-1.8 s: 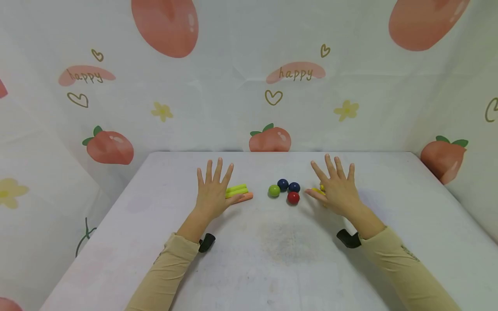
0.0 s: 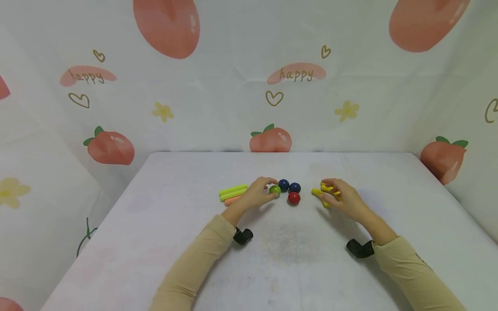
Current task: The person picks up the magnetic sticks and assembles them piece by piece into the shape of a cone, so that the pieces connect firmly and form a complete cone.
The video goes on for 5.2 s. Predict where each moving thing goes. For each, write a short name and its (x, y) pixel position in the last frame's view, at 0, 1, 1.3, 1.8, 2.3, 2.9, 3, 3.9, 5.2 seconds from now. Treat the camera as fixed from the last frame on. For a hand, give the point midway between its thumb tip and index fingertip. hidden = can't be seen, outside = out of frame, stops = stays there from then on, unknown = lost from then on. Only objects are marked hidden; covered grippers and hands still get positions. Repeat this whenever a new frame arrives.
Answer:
green ball: (275, 191) (275, 201) (275, 205) (275, 211) (275, 214) (276, 221) (277, 222) (279, 222) (287, 221)
curved yellow magnetic stick: (321, 196) (321, 196) (321, 196) (321, 198) (312, 208) (299, 221) (298, 223) (298, 228) (284, 244)
left hand: (276, 191) (276, 202) (276, 206) (276, 213) (275, 216) (277, 223) (278, 223) (279, 222) (283, 220)
right hand: (322, 190) (317, 192) (316, 193) (317, 195) (307, 205) (294, 219) (293, 220) (289, 227) (284, 224)

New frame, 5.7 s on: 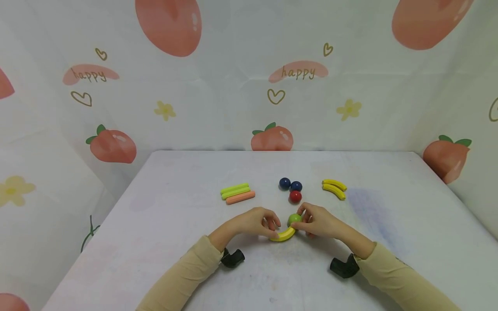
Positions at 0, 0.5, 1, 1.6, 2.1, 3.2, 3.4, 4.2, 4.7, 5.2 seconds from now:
green ball: (295, 221) (296, 223) (296, 227) (296, 229) (296, 229) (297, 232) stops
curved yellow magnetic stick: (335, 189) (335, 189) (335, 189) (335, 189) (335, 189) (329, 198) (326, 201) (316, 209) (313, 213) (310, 216)
right hand: (293, 223) (295, 226) (298, 230) (316, 203) (334, 191) (330, 202) (326, 205) (313, 210) (309, 215) (306, 217)

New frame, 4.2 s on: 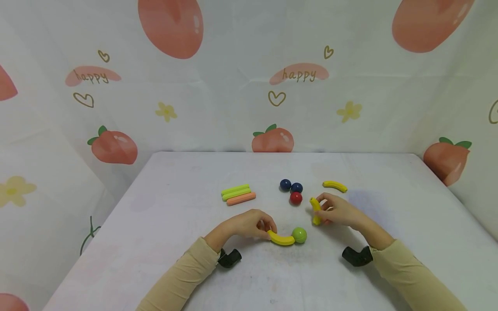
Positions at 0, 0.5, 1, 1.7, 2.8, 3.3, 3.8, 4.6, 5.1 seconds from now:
green ball: (300, 235) (300, 235) (300, 234) (306, 239) (312, 235) stops
curved yellow magnetic stick: (281, 240) (282, 240) (282, 240) (286, 243) (301, 251) (306, 252) stops
curved yellow magnetic stick: (317, 210) (314, 214) (310, 217) (309, 220) (303, 218) stops
left hand: (270, 239) (270, 239) (272, 239) (276, 241) (289, 255) (294, 256) (288, 211) (296, 200) (295, 202)
right hand: (314, 211) (309, 216) (307, 218) (304, 221) (300, 223) (301, 227) stops

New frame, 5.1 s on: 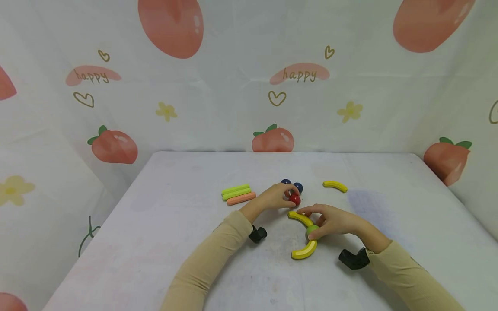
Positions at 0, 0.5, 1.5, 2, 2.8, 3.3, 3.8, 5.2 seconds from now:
green ball: (313, 232) (313, 233) (313, 233) (313, 233) (312, 234) (302, 241) (283, 242) (272, 236)
red ball: (294, 200) (289, 201) (280, 211) (283, 214) (284, 212) (288, 209) (296, 213) (303, 224)
curved yellow magnetic stick: (306, 252) (306, 252) (306, 252) (306, 252) (302, 251) (282, 248) (265, 235) (265, 220)
curved yellow magnetic stick: (301, 218) (301, 218) (301, 218) (301, 218) (302, 217) (301, 222) (298, 234) (291, 240)
left hand: (295, 202) (290, 202) (280, 212) (283, 215) (283, 212) (285, 210) (293, 213) (265, 218)
right hand: (301, 227) (301, 226) (301, 227) (301, 226) (299, 221) (298, 221) (294, 217) (300, 227)

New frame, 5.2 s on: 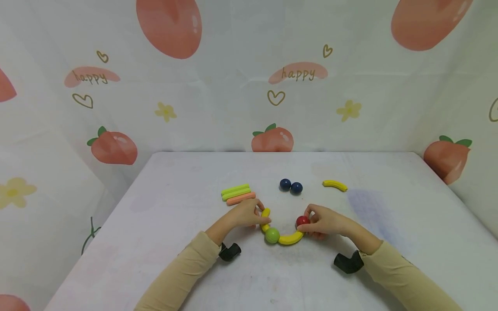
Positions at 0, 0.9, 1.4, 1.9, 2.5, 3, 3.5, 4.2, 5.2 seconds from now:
curved yellow magnetic stick: (335, 184) (335, 184) (335, 184) (335, 184) (335, 187) (331, 191) (326, 195) (321, 202) (312, 211)
right hand: (300, 226) (307, 228) (326, 196) (340, 184) (338, 190) (332, 195) (327, 199) (319, 207) (308, 215)

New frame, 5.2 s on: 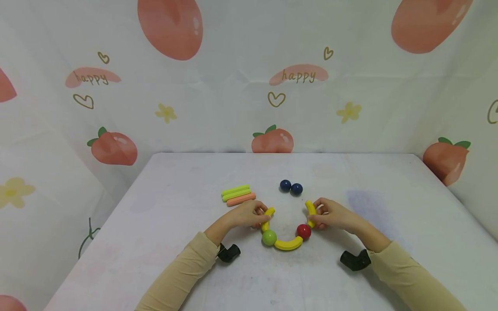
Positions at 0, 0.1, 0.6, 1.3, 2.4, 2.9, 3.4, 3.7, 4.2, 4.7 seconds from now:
green ball: (268, 238) (268, 238) (272, 241) (279, 247) (295, 248) (304, 247) stops
red ball: (303, 232) (303, 232) (304, 230) (307, 227) (311, 219) stops
curved yellow magnetic stick: (265, 219) (265, 219) (266, 223) (269, 230) (278, 239) (285, 243) stops
curved yellow magnetic stick: (289, 245) (289, 245) (293, 246) (300, 247) (313, 240) (319, 236) stops
curved yellow magnetic stick: (312, 213) (311, 212) (310, 212) (303, 211) (295, 210) stops
left hand: (267, 217) (267, 217) (269, 218) (271, 222) (273, 228) (275, 234) (276, 227) (275, 211) (278, 190) (287, 185)

